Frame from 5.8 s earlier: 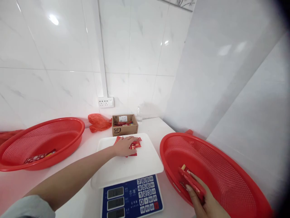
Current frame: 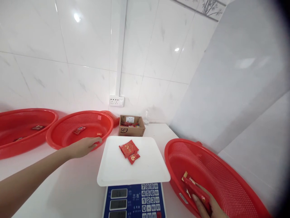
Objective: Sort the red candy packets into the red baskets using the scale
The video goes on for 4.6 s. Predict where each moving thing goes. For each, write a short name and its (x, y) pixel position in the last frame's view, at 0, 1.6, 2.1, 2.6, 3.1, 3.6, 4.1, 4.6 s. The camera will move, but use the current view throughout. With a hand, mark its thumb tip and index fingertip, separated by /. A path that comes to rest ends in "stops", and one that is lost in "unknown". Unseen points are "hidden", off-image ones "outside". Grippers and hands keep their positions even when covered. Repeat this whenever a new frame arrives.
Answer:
red plastic basket: (80, 130) (68, 132) stops
red plastic basket: (23, 131) hidden (11, 144) (11, 144) (11, 144) (11, 144) (11, 144) hidden
square red packet with gold pattern: (129, 148) (129, 148) (129, 148) (129, 148) (130, 147) (112, 144) (94, 141) (74, 137)
red candy stick with gold ends: hidden hidden hidden (190, 177) (191, 178) (191, 177) (189, 176) (193, 183)

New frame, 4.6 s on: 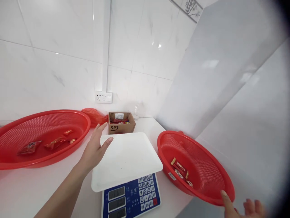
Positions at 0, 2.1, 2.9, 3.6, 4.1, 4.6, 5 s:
red plastic basket: (195, 167) hidden (185, 157) (171, 138) stops
red and white candy packet: (179, 174) (179, 174) (179, 174) (179, 174) (179, 174) (117, 160) (117, 160)
left hand: (112, 136)/(107, 123) (123, 168)/(127, 150) (120, 165)/(124, 149) (114, 166)/(118, 149) (109, 163)/(119, 150) (111, 163)/(122, 156) (113, 164)/(120, 161)

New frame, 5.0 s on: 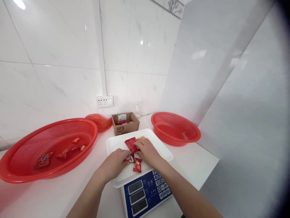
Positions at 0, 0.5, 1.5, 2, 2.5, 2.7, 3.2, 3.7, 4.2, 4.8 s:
large red packet with gold characters: (132, 144) (135, 144) (144, 148) (144, 147) (145, 145) (146, 144) (148, 133) (144, 140) (148, 143) (151, 140)
left hand: (128, 161)/(133, 158) (130, 146)/(127, 138) (141, 146)/(142, 143) (141, 139)/(143, 138) (139, 138)/(140, 137) (139, 137)/(140, 135) (142, 139)/(142, 138) (134, 136)/(135, 137) (135, 138)/(133, 144) (143, 141)/(144, 150)
right hand: (137, 152)/(133, 146) (141, 140)/(137, 142) (148, 141)/(144, 144) (146, 144)/(145, 147) (149, 136)/(149, 143) (149, 136)/(146, 139) (151, 133)/(145, 128) (150, 135)/(147, 139) (157, 131)/(162, 143) (160, 128)/(162, 140)

